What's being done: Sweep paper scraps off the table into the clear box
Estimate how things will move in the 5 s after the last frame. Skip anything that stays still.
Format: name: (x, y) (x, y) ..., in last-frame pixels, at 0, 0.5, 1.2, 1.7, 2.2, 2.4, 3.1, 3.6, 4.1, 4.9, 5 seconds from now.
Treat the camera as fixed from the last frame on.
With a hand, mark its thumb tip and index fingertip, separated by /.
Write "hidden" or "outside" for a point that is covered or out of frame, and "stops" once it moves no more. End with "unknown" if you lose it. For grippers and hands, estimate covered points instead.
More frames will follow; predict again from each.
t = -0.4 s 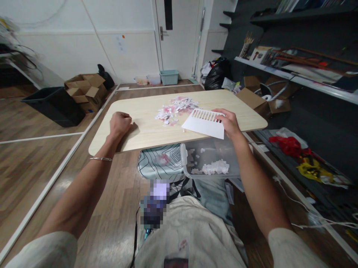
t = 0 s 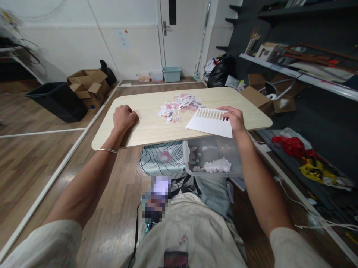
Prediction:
left hand: (134, 112)/(133, 113) (138, 111)/(132, 111) (131, 115)/(132, 116) (142, 224)/(151, 209) (153, 193)/(158, 184) (150, 191)/(147, 198) (156, 191)/(150, 202) (119, 138)/(117, 149) (130, 125)/(130, 122) stops

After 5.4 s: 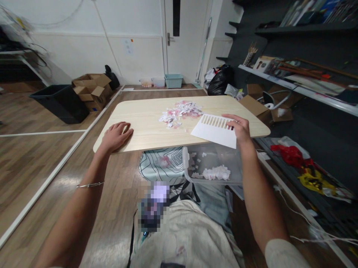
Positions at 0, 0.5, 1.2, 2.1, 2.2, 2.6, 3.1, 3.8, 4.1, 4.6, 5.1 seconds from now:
white slotted plastic scraper: (216, 130) (217, 138) (211, 148) (207, 123) (209, 124) (212, 126) stops
left hand: (132, 129)/(130, 126) (132, 129)/(131, 126) (132, 129)/(131, 126) (132, 129)/(130, 125) (132, 129)/(131, 125) (132, 129)/(131, 125) (132, 129)/(131, 125) (133, 116)/(126, 114) (135, 117)/(127, 116) (140, 118)/(139, 119) unknown
right hand: (226, 123)/(222, 118) (227, 135)/(226, 125) (224, 146)/(225, 136) (217, 115)/(214, 111) (217, 115)/(214, 111) (219, 114)/(217, 113) (222, 112)/(220, 113) (222, 112)/(220, 113) stops

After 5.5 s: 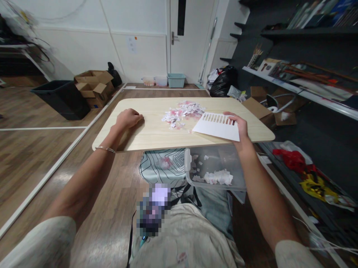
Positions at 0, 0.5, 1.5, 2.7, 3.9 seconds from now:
white slotted plastic scraper: (218, 126) (218, 126) (209, 131) (212, 127) (211, 128)
left hand: (142, 117)/(139, 121) (145, 116)/(143, 122) (144, 116)/(142, 121) (146, 218)/(141, 228) unknown
right hand: (229, 117)/(226, 114) (230, 118)/(226, 115) (219, 123)/(215, 119) stops

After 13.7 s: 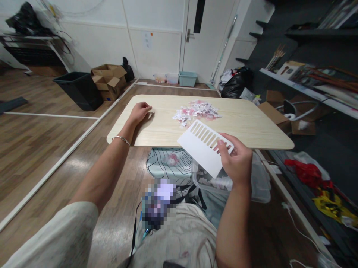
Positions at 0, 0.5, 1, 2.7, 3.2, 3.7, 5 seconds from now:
white slotted plastic scraper: (205, 146) (206, 146) (207, 145) (211, 138) (211, 136) stops
right hand: (218, 139)/(216, 136) (219, 141)/(216, 136) (219, 139)/(217, 135) (213, 145)/(211, 146) (212, 142)/(212, 145) (212, 143)/(214, 148) (211, 144)/(212, 142)

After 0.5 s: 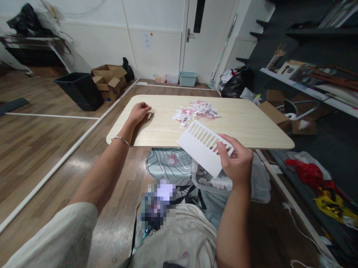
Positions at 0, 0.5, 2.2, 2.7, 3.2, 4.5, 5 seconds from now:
white slotted plastic scraper: (205, 147) (206, 145) (210, 139) (211, 137) (211, 136) (213, 138) (212, 141)
right hand: (219, 141)/(216, 136) (219, 140)/(216, 136) (213, 145)/(211, 146) (212, 143)/(211, 146) (212, 143)/(213, 148) (210, 145)/(211, 142) (209, 147)/(210, 144)

